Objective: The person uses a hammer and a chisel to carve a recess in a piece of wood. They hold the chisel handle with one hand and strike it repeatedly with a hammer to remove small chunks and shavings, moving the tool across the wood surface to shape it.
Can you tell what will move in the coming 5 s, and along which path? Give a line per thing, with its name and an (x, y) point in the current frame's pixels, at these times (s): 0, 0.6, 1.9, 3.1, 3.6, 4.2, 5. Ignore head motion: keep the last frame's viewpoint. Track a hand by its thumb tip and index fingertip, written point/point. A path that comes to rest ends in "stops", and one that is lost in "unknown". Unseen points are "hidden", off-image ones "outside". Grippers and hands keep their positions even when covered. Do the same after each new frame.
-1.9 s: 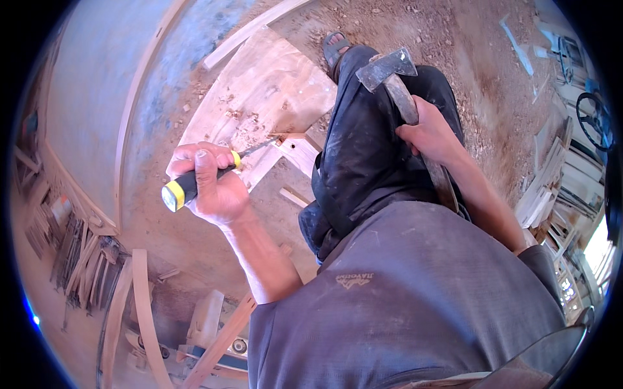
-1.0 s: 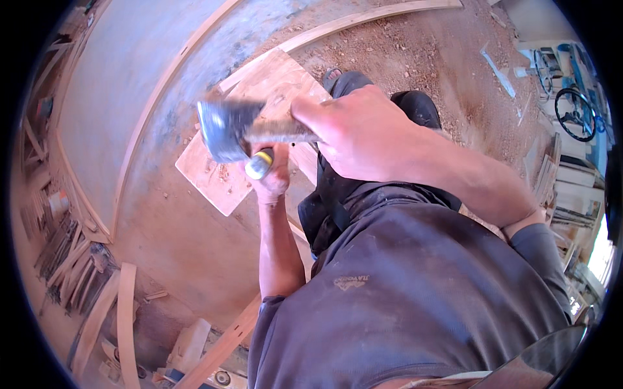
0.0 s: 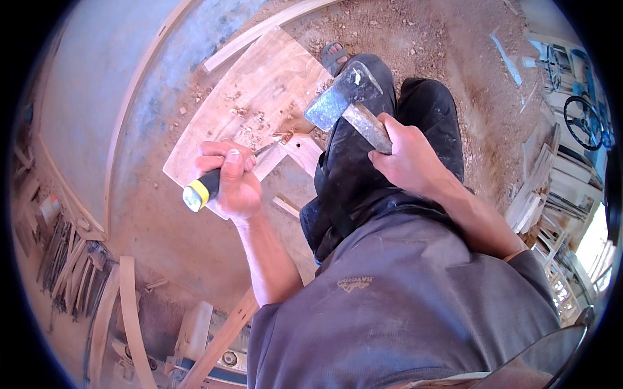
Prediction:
chisel with black and yellow handle: (218, 181) (298, 169) (172, 173) (334, 195) (331, 156) (337, 175) (210, 195)
hatchet-style hammer with wooden handle: (362, 121) (358, 137) (373, 133) (387, 135) (411, 158) (411, 148) (402, 131)
left hand: (233, 154)/(228, 166) (318, 146)/(313, 135) (170, 171)/(139, 149) (352, 163)/(344, 182) (335, 130)/(327, 146) (338, 150)/(331, 160) (209, 182)/(201, 175)
right hand: (373, 154)/(375, 128) (389, 149)/(382, 119) (385, 162)/(386, 146) (397, 164)/(399, 145) (415, 175)/(412, 162) (402, 174)/(408, 148) (407, 163)/(410, 142)

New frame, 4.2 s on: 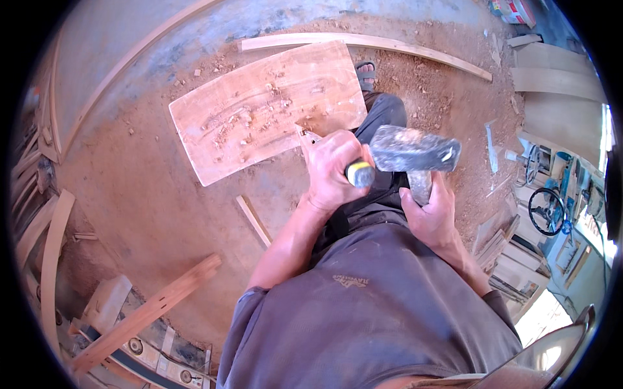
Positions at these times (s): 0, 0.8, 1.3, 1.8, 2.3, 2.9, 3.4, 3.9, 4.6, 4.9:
chisel with black and yellow handle: (355, 171) (258, 126) (285, 124) (311, 143) (302, 126) (292, 107) (299, 145) (266, 123) (288, 124) (291, 131)
hatchet-style hammer with wooden handle: (419, 171) (402, 165) (403, 152) (408, 135) (383, 134) (396, 145) (402, 173) (394, 148) (375, 86) (364, 118)
left hand: (364, 151)/(357, 156) (261, 116)/(260, 105) (310, 115)/(302, 111) (340, 118)/(328, 130) (355, 119)/(340, 132) (332, 105)/(328, 105) (325, 130)/(321, 137) (289, 107)/(281, 118) (319, 120)/(314, 113) (318, 130)/(315, 121)
right hand: (405, 190)/(416, 170) (399, 191)/(405, 176) (402, 179)/(406, 166) (405, 162)/(411, 147) (404, 159)/(408, 135) (399, 183)/(406, 156) (401, 201)/(406, 190) (396, 176)/(399, 163) (391, 127)/(391, 96) (397, 161)/(403, 134)

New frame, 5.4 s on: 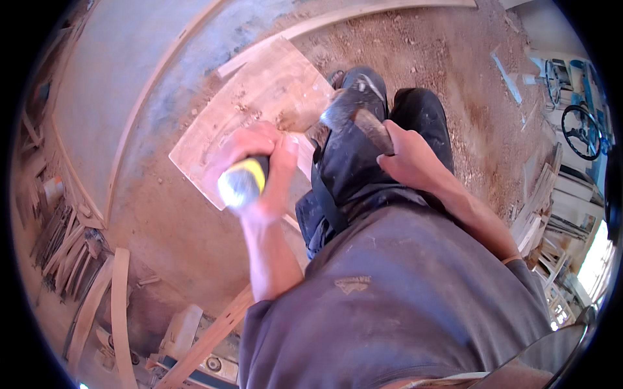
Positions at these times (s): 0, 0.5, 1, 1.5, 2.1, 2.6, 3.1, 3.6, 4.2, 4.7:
chisel with black and yellow handle: (246, 180) (222, 133) (226, 143) (277, 170) (282, 205) (292, 270) (289, 165) (270, 180) (294, 162) (267, 194)
hatchet-style hammer with wooden handle: (368, 124) (377, 137) (376, 136) (386, 125) (308, 152) (388, 129) (376, 85) (414, 84) (390, 113) (391, 112)
joined wooden frame piece: (305, 154) (305, 154) (305, 154) (305, 154) (305, 154) (305, 154) (293, 151) (292, 160) (298, 145) (283, 178)
left hand: (278, 137)/(274, 149) (237, 124)/(209, 106) (234, 120)/(225, 126) (293, 131)/(284, 145) (287, 124)/(281, 117) (348, 203)/(333, 226) (309, 158)/(278, 168) (292, 173)/(282, 180) (315, 156)/(303, 161) (286, 184)/(281, 188)
right hand: (386, 156)/(385, 136) (390, 166)/(392, 153) (390, 164)/(390, 151) (387, 153)/(391, 134) (348, 158)/(340, 138) (396, 157)/(399, 141) (389, 103)/(384, 94) (421, 102)/(416, 93) (397, 143)/(393, 130) (404, 131)/(398, 123)

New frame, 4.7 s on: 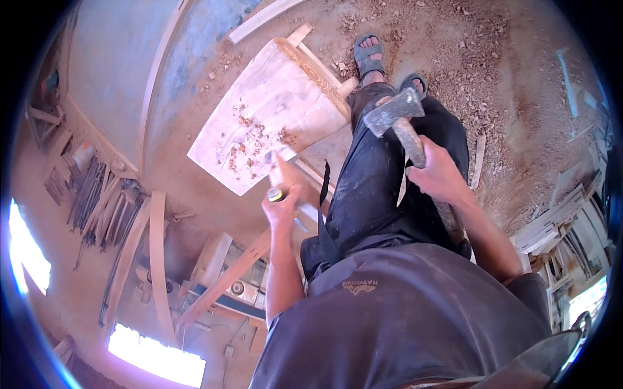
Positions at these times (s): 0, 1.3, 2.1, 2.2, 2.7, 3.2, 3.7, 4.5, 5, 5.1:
chisel with black and yellow handle: (277, 194) (227, 197) (206, 210) (205, 210) (225, 191) hidden hidden (302, 194) (198, 188) (194, 203)
hatchet-style hammer with wooden handle: (407, 135) (403, 153) (346, 187) (345, 188) (303, 216) (242, 238) (244, 212) (396, 196) (409, 192) (407, 188)
joined wooden frame piece: (292, 180) (277, 189) stops
left hand: (295, 186)/(291, 187) (236, 182)/(235, 177) (215, 209)/(206, 186) (215, 209)/(207, 187) (245, 189)/(240, 188) (266, 180)/(257, 161) (250, 181)/(246, 176) (309, 196)/(304, 189) (204, 175)/(201, 173) (186, 193)/(183, 193)
right hand: (413, 166)/(413, 146) (389, 190)/(398, 168) (346, 220)/(356, 197) (347, 220)/(355, 198) (303, 242)/(309, 220) (269, 249)/(254, 250) (286, 229)/(275, 221) (377, 223)/(395, 208) (385, 220)/(403, 202) (384, 216)/(401, 199)

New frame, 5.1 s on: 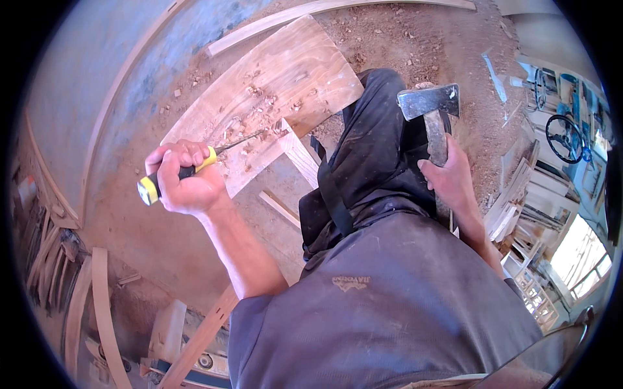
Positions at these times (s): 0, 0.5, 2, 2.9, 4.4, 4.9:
chisel with black and yellow handle: (187, 168) (221, 158) hidden (231, 153) (276, 131) (224, 153)
hatchet-style hammer with wooden handle: (435, 127) (407, 125) (299, 164) (317, 145) (458, 96) (356, 144)
left hand: (178, 152)/(175, 148) (245, 140)/(242, 132) (282, 138)/(275, 123) (259, 141)/(253, 136) (301, 122)/(295, 123) (318, 139)/(311, 116)
right hand: (423, 161)/(429, 146) (405, 162)/(413, 144) (357, 170)/(349, 151) (370, 163)/(365, 144) (393, 148)/(404, 116) (384, 170)/(386, 152)

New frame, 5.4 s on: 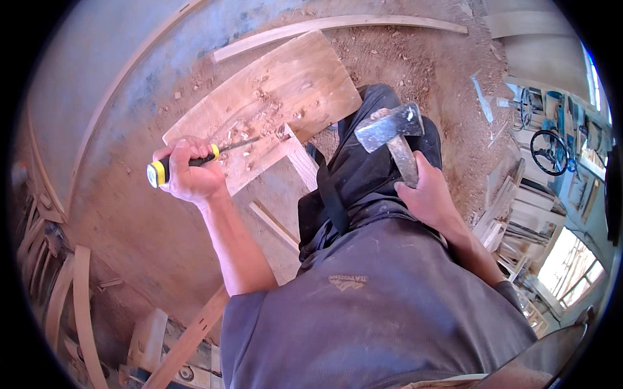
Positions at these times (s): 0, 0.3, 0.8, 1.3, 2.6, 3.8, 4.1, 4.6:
chisel with black and yellow handle: (190, 160) (213, 149) (260, 124) (201, 154) (232, 157) hidden hidden hidden
hatchet-style hammer with wooden handle: (399, 150) (392, 152) (413, 87) (377, 133) (385, 147) (329, 172) (353, 158) (407, 146)
left hand: (190, 145)/(181, 149) (224, 135)/(215, 137) (291, 122)/(285, 125) (215, 134)/(209, 129) (230, 134)/(231, 148) (304, 129)/(294, 131) (311, 141)/(303, 135) (325, 141)/(322, 121)
right hand: (397, 182)/(406, 161) (393, 182)/(400, 161) (385, 132)/(398, 104) (383, 166)/(388, 142) (392, 179)/(396, 155) (373, 169)/(375, 158) (386, 174)/(390, 156) (400, 172)/(407, 156)

